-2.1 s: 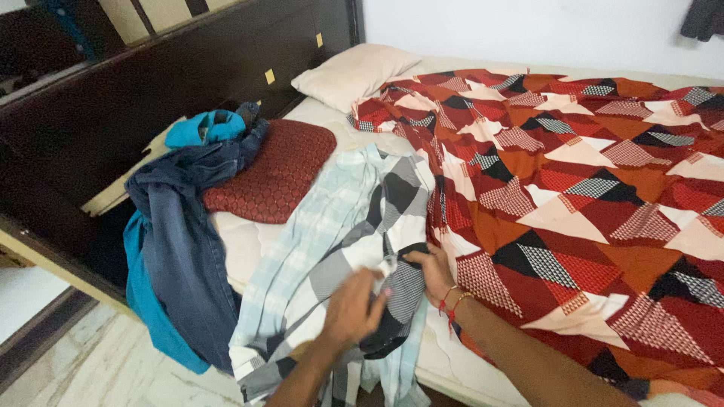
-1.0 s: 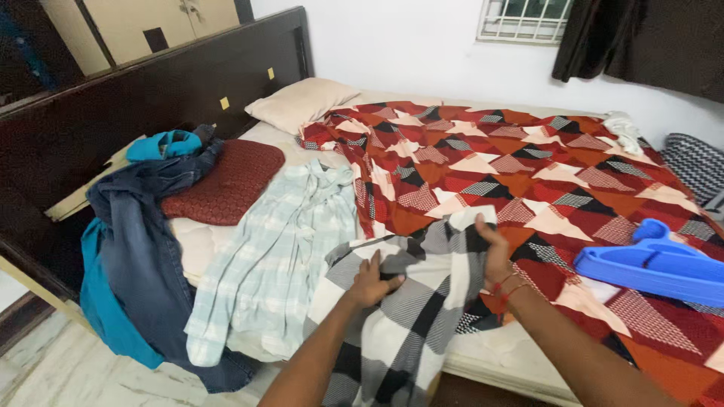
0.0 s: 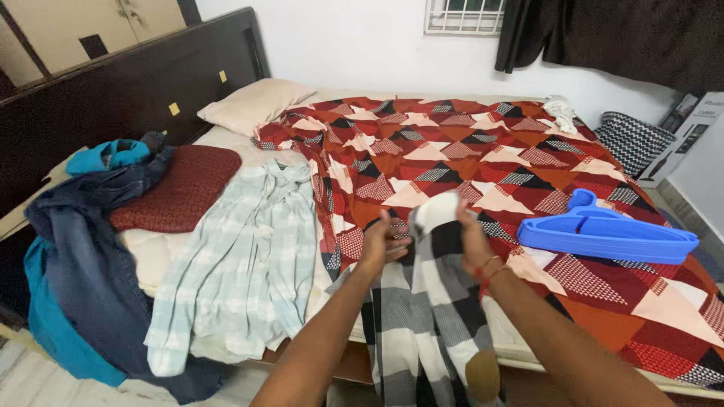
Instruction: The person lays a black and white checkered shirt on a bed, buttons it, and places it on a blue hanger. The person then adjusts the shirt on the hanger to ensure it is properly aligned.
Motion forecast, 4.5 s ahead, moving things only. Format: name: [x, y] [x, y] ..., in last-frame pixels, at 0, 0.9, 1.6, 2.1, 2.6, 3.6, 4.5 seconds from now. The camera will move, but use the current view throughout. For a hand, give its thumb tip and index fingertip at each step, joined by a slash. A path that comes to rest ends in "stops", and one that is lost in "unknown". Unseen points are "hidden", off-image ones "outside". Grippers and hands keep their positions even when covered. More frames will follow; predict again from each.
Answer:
black and white checkered shirt: [428, 308] [416, 314] [413, 297] [404, 285] [410, 308] [424, 291] [432, 298]
left hand: [382, 212]/[398, 221] [371, 241]/[369, 242] [401, 242]/[402, 234] [379, 221]/[381, 223] [372, 210]/[373, 208] [356, 217]/[352, 217] [357, 250]/[354, 256]
right hand: [462, 204]/[443, 207] [459, 255]/[465, 235] [435, 254]/[437, 231] [450, 228]/[452, 221] [506, 247]/[489, 249] [501, 202]/[506, 197] [512, 208]/[500, 204]

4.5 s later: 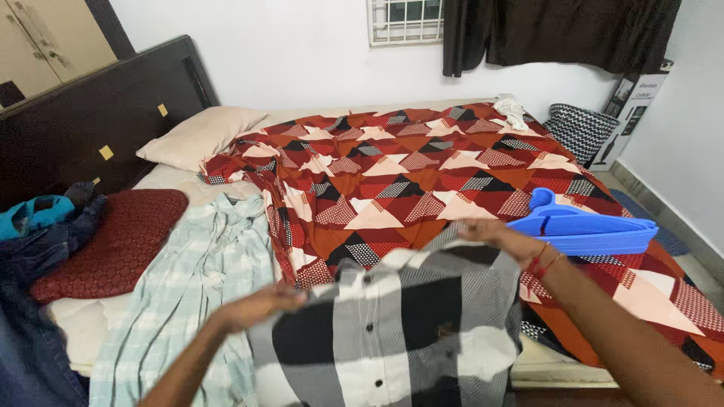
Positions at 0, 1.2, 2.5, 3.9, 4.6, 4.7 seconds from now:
black and white checkered shirt: [390, 345] [374, 316] [372, 304] [372, 288] stops
left hand: [301, 301]/[304, 303] [360, 317]/[328, 281] [355, 312]/[314, 297] [271, 247]/[266, 251] [341, 253]/[330, 239] [354, 262]/[344, 249]
right hand: [462, 233]/[450, 228] [406, 319]/[408, 273] [396, 306]/[407, 270] [451, 201]/[455, 190] [377, 253]/[384, 253] [367, 262]/[382, 264]

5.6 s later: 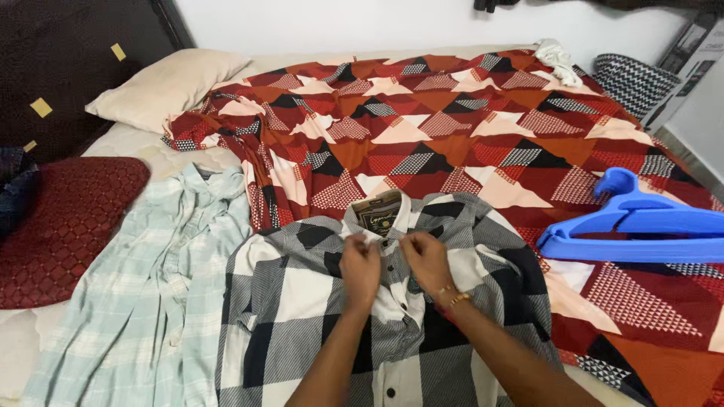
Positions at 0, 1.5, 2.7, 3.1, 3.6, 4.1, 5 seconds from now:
left hand: [373, 243]/[368, 247] [378, 253]/[379, 253] [353, 252]/[361, 247] [352, 210]/[345, 194] [369, 256]/[360, 245] [390, 286]/[384, 266] [386, 254]/[382, 248]
right hand: [401, 239]/[402, 247] [387, 260]/[389, 261] [419, 236]/[413, 239] [419, 204]/[415, 198] [396, 263]/[399, 257] [389, 247]/[393, 243] [399, 257]/[399, 254]

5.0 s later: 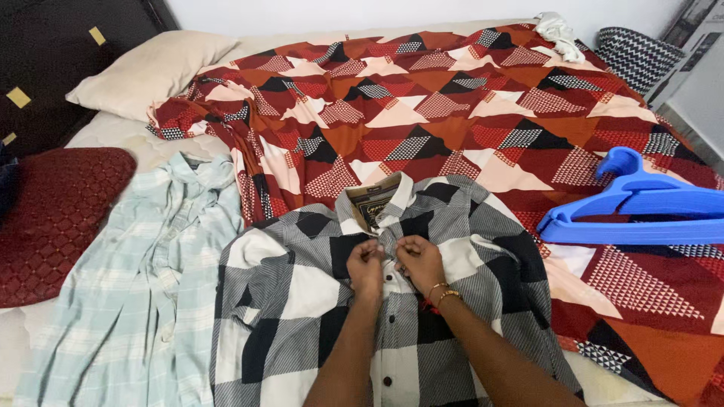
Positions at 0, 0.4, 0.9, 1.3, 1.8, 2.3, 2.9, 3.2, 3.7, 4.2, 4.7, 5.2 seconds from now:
left hand: [384, 247]/[380, 241] [393, 245]/[388, 244] [391, 245]/[387, 249] [388, 246]/[388, 250] [384, 247]/[379, 250] [383, 249]/[385, 252] [383, 248]/[384, 250] [383, 249]/[386, 251] [377, 247]/[380, 249] [366, 203]/[367, 208] [373, 239]/[368, 221] [369, 264]/[372, 257]
right hand: [397, 250]/[397, 247] [392, 250]/[394, 249] [396, 249]/[398, 247] [394, 252]/[396, 248] [398, 250]/[394, 248] [396, 250]/[393, 250] [397, 253]/[394, 249] [395, 257]/[393, 253] [410, 240]/[407, 245] [423, 210]/[422, 208] [412, 231]/[415, 203] [386, 266]/[396, 259]

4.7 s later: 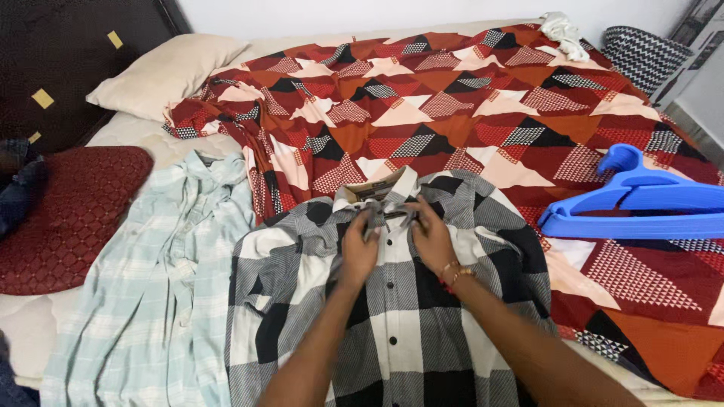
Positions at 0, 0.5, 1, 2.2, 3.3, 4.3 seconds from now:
left hand: [377, 231]/[372, 214] [372, 255]/[375, 249] [372, 258]/[375, 253] [393, 252]/[390, 255] [389, 255]/[391, 261] [368, 275]/[365, 267]
right hand: [413, 223]/[417, 196] [389, 257]/[399, 251] [394, 254]/[398, 250] [397, 251]/[397, 249] [395, 258]/[396, 256] [408, 264]/[407, 257]

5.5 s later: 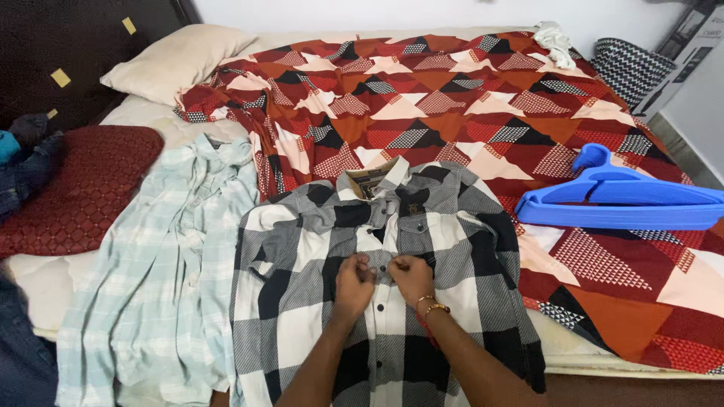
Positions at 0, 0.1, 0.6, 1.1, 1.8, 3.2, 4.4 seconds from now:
left hand: [371, 272]/[368, 261] [372, 272]/[369, 262] [366, 270]/[369, 260] [382, 267]/[379, 267] [378, 270]/[379, 267] [367, 273]/[363, 258] [386, 291]/[386, 288]
right hand: [389, 266]/[391, 266] [387, 266]/[390, 266] [380, 267]/[387, 266] [390, 265]/[391, 263] [388, 273]/[389, 268] [383, 279]/[388, 269] [392, 295]/[396, 293]

